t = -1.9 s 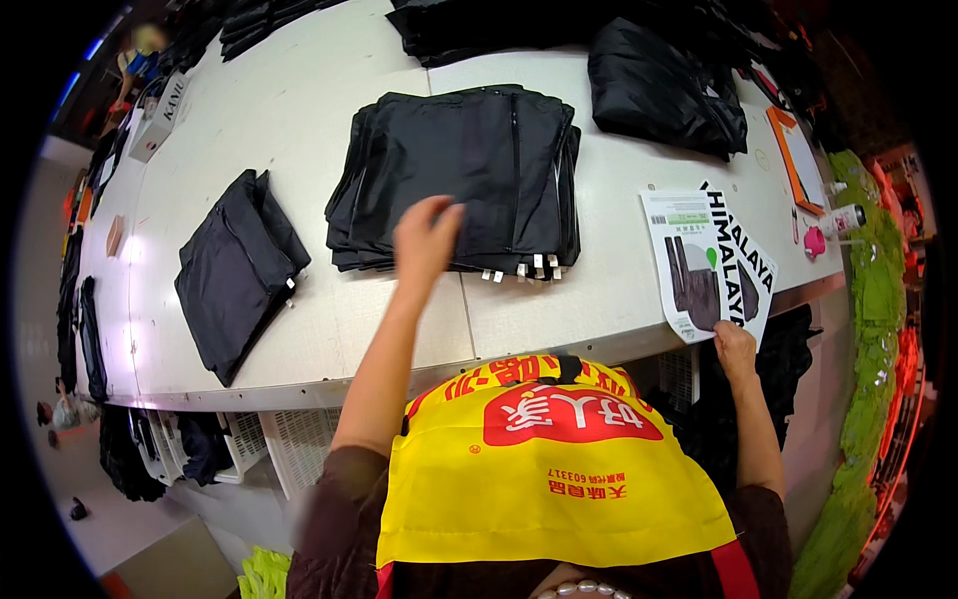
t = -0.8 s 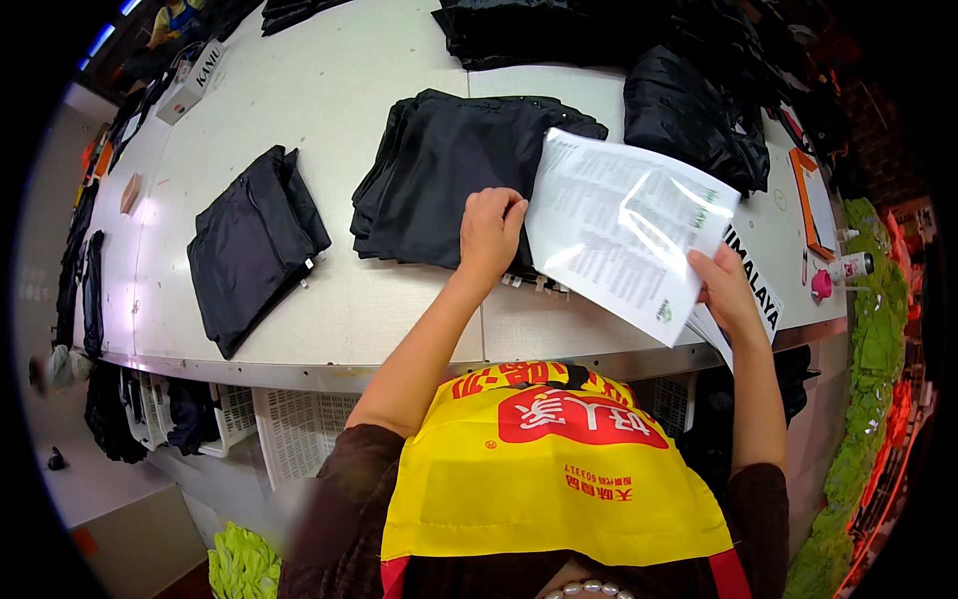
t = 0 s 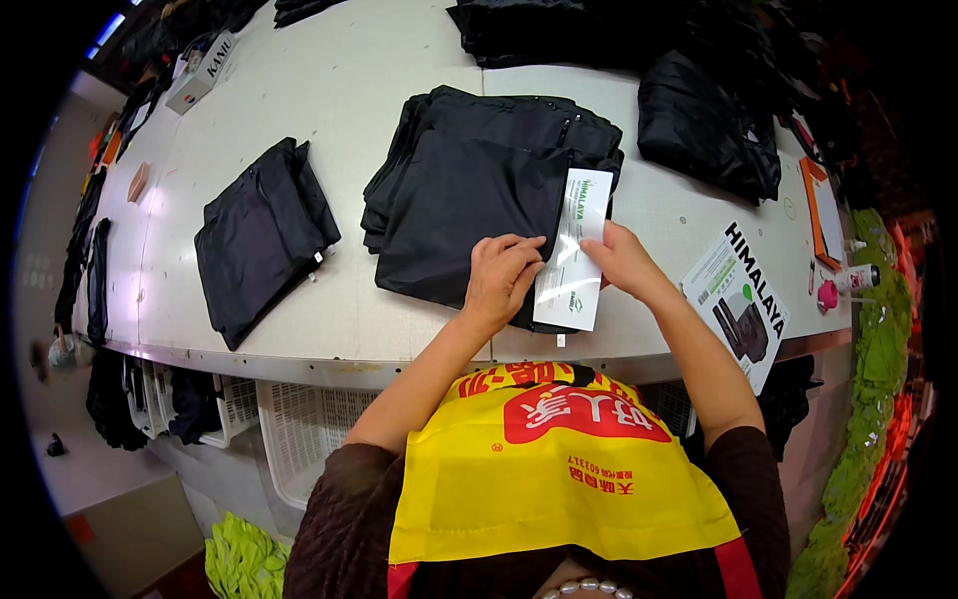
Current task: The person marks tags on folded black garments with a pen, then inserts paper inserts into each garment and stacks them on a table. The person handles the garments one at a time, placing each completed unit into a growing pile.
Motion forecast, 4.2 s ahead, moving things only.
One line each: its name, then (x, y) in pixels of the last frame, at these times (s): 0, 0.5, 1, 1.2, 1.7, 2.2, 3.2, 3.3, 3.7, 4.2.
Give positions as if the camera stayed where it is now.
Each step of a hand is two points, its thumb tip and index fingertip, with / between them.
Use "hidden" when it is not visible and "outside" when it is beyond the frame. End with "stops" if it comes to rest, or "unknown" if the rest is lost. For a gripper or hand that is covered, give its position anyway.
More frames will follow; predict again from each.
black zippered fabric pouch: (479, 225) (476, 205) (470, 205) (470, 204) (471, 208) (491, 199) (461, 222) (351, 175) (265, 231) (262, 236)
printed Himalaya paper insert: (573, 249) (553, 217) (540, 221) (539, 215) (542, 207) (534, 222) (515, 254) (418, 225) hidden hidden
printed Himalaya paper insert: (737, 304) (737, 304) (737, 304) (737, 304) (737, 304) (737, 304) (737, 304) (737, 304) (751, 294) (747, 286)
left hand: (536, 267)/(536, 259) (531, 235)/(533, 213) (524, 225)/(527, 197) (523, 223)/(524, 194) (552, 227)/(538, 196) (589, 213)/(581, 174) (409, 247)/(408, 235) (319, 240)/(318, 228) (230, 286)/(225, 299) (528, 221)/(516, 199)
right hand: (586, 241)/(585, 232) (556, 212)/(562, 211) (563, 231)/(555, 223) (555, 245)/(547, 240) (579, 257)/(575, 255) (567, 276)/(563, 275) (675, 272)/(677, 258) (708, 321)/(723, 289) (737, 380)/(746, 355) (739, 357)/(742, 358)

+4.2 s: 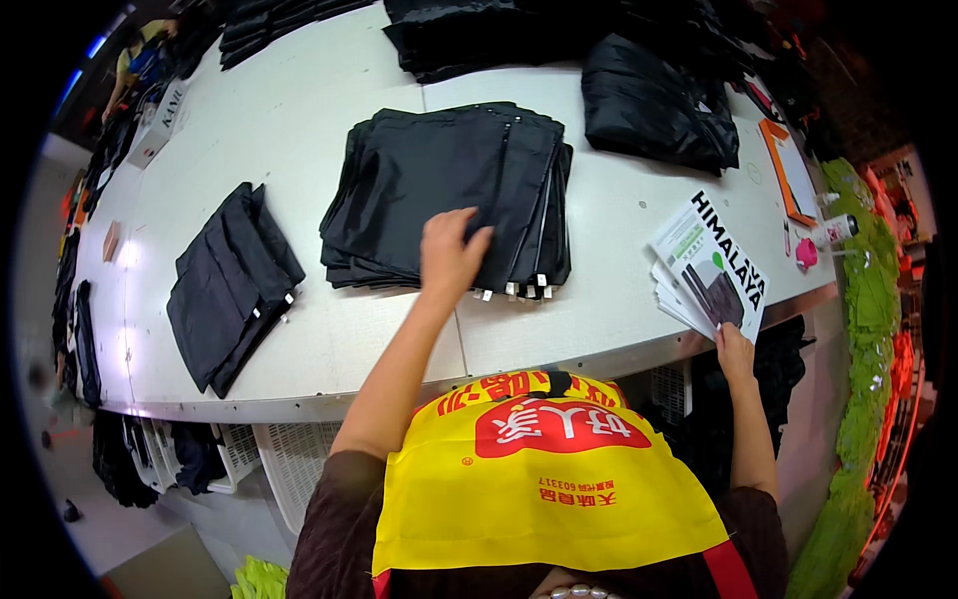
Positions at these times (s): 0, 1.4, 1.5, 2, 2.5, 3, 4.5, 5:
black zippered fabric pouch: (442, 192) (375, 228) (376, 227) (372, 228) (387, 235) (392, 233) (398, 259) (330, 241)
printed Himalaya paper insert: (708, 267) (529, 262) (535, 263) (507, 266) (478, 262) (473, 249) (456, 281) (388, 182)
left hand: (482, 232)/(467, 213) (447, 232)/(444, 227) (450, 235)/(447, 230) (427, 246)/(424, 239) (448, 256)/(448, 247) (445, 245)/(443, 239) (413, 331)/(420, 350) (312, 305)/(306, 293)
right hand: (722, 331)/(726, 332) (614, 208)/(606, 206) (621, 208)/(612, 206) (582, 221)/(570, 216) (501, 199)/(492, 196) (498, 223)/(490, 221) (499, 248)/(500, 219) (657, 291)/(661, 253)

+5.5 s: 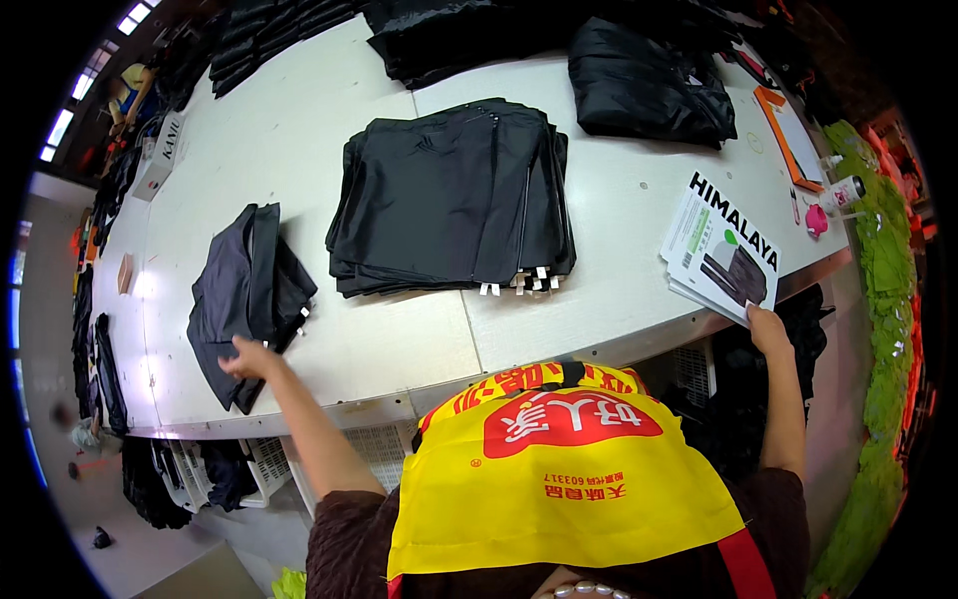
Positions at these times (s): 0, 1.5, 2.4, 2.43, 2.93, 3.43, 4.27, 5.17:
black zippered fabric pouch: (437, 198) (405, 217) (422, 243) (426, 241) (424, 242) (417, 252) (424, 255) (438, 239)
printed Himalaya paper insert: (723, 247) (602, 235) (554, 258) (552, 255) (528, 256) (533, 242) (487, 236) (518, 188)
left hand: (240, 336)/(228, 354) (450, 207)/(448, 213) (494, 252)/(488, 249) (495, 252)/(489, 249) (470, 253)/(466, 252) (471, 258)/(467, 257) (472, 246)/(474, 219) (540, 225)/(531, 199)
right hand: (754, 322)/(753, 312) (705, 205)/(699, 202) (582, 184)/(582, 183) (573, 182)/(572, 179) (577, 212)/(577, 209) (562, 189)/(566, 182) (508, 273)/(488, 259) (541, 213)/(552, 204)

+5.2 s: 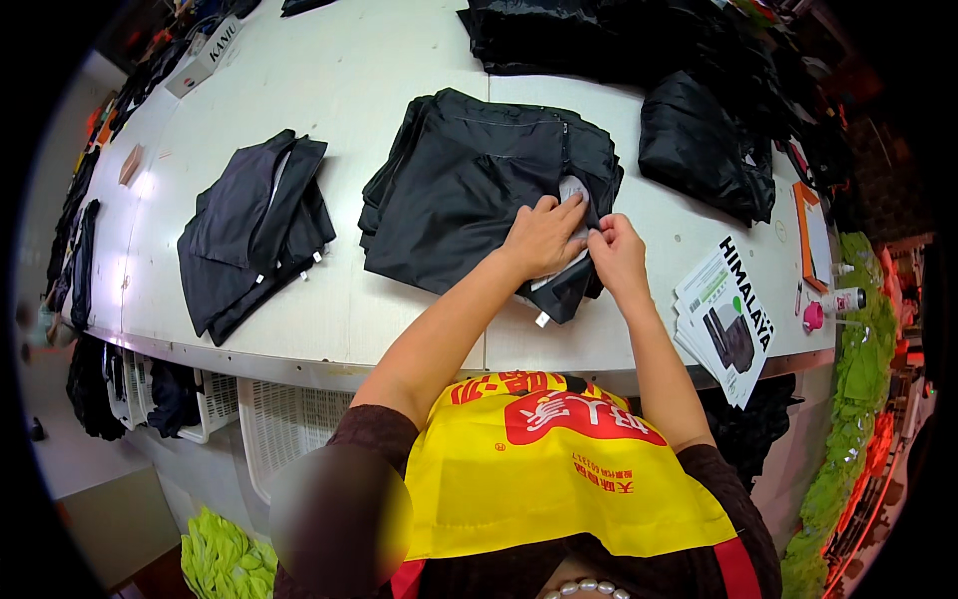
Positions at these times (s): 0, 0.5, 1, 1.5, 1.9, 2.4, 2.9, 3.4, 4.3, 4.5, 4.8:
black zippered fabric pouch: (479, 225) (482, 234) (477, 236) (503, 232) (493, 228) (219, 156) (257, 216) (254, 212) stops
printed Himalaya paper insert: (570, 202) (547, 247) (537, 256) hidden hidden hidden (274, 175) (274, 165) (287, 149) stops
stack of black fabric pouches: (491, 183) (491, 183) (491, 183) (491, 183) (491, 183) (491, 183) (490, 196) (476, 139) (468, 157) stops
bundle of black fabric pouches: hidden hidden hidden hidden hidden (489, 187) (493, 180) (477, 122) (481, 122) (477, 121) (472, 125)
left hand: (580, 243)/(577, 216) (472, 278)/(469, 297) (514, 303)/(519, 307) (524, 308)/(530, 311) (520, 308)/(518, 287) (234, 243)/(231, 240) (246, 245)/(249, 254) (237, 253)/(225, 272) (501, 163)/(499, 163) (497, 161)/(494, 163) (492, 161)/(490, 162)
right hand: (587, 232)/(597, 227) (578, 271)/(597, 263) (567, 280)/(570, 273) (551, 333)/(546, 323) (527, 285)/(517, 251) (605, 282)/(616, 255) (549, 305)/(571, 251) (555, 210)/(562, 157) (570, 158)/(582, 173) (577, 167)/(579, 132) (555, 177)/(532, 136)

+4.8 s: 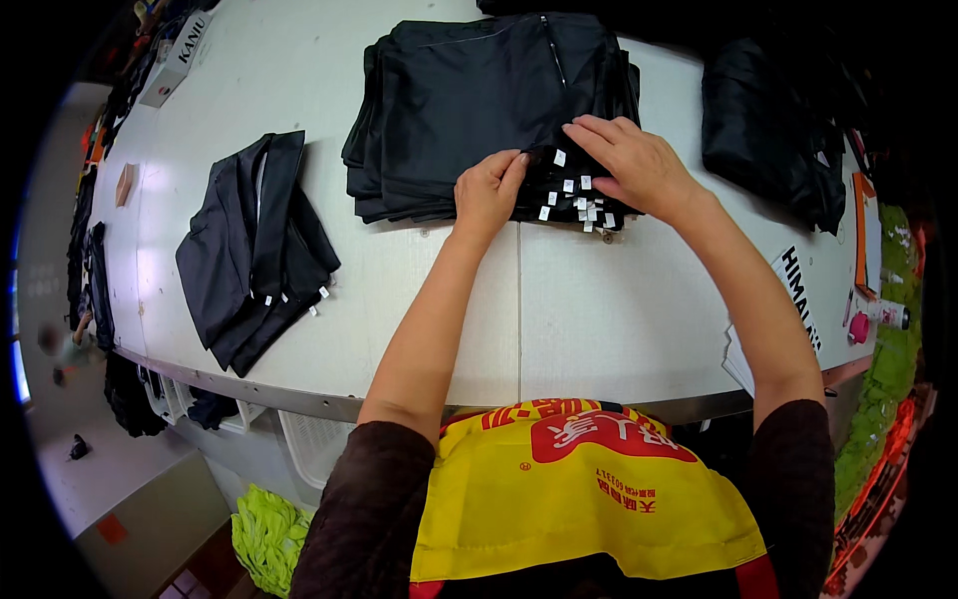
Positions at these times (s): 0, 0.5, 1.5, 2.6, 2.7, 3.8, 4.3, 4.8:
bundle of black fabric pouches: (491, 108) (488, 109) (484, 110) (484, 112) (486, 113) (474, 218) (538, 324) (527, 302)
left hand: (522, 159)/(518, 156) (523, 159)/(522, 159) (519, 146)/(506, 172) (526, 158)/(515, 165) (527, 158)/(518, 163) (494, 355)/(512, 322) (575, 422)/(595, 402) (545, 401)/(530, 350)
right hand: (603, 182)/(573, 129) (614, 176)/(587, 149) (634, 175)/(603, 151) (602, 169)/(589, 152) (596, 166)/(582, 148) (656, 279)/(626, 290) (630, 330)/(676, 291) (610, 374)/(642, 330)

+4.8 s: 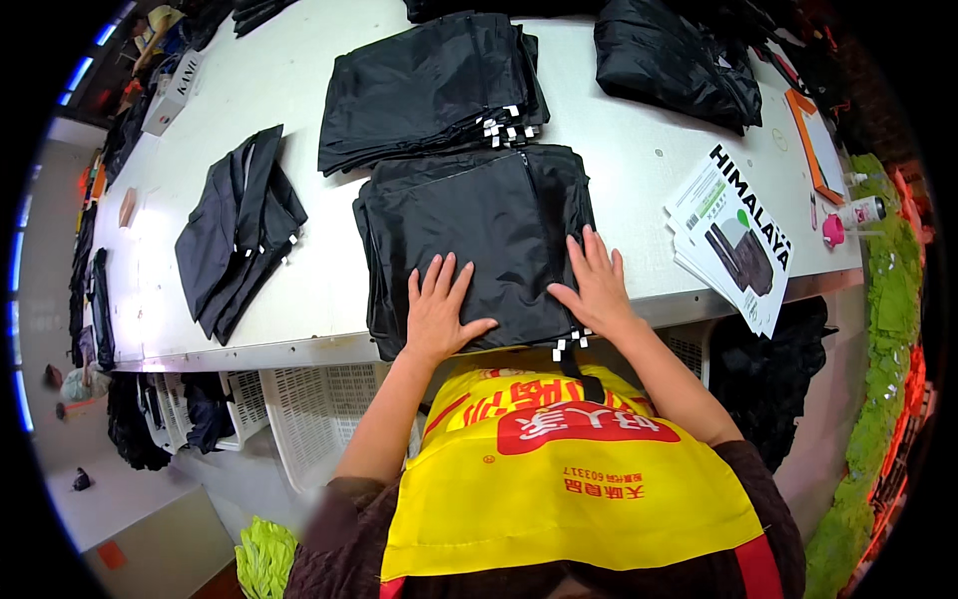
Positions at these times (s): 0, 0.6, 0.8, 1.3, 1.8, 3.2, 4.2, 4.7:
printed Himalaya paper insert: (730, 232) (735, 231) (733, 233) (736, 230) (738, 230) (638, 244) (558, 247) (564, 248)
left hand: (493, 320)/(469, 266) (539, 256)/(516, 239) (540, 247)/(520, 233) (537, 238)/(527, 236) (511, 228)/(495, 226) (524, 240)/(515, 237) (536, 341)/(540, 280) (575, 342)/(559, 284)
right hand: (555, 287)/(577, 238) (746, 322)/(751, 294) (753, 317)/(749, 298) (744, 312)/(751, 312) (744, 314)/(747, 310) (718, 238)/(708, 232) (547, 238)/(545, 246) (603, 266)/(597, 263)

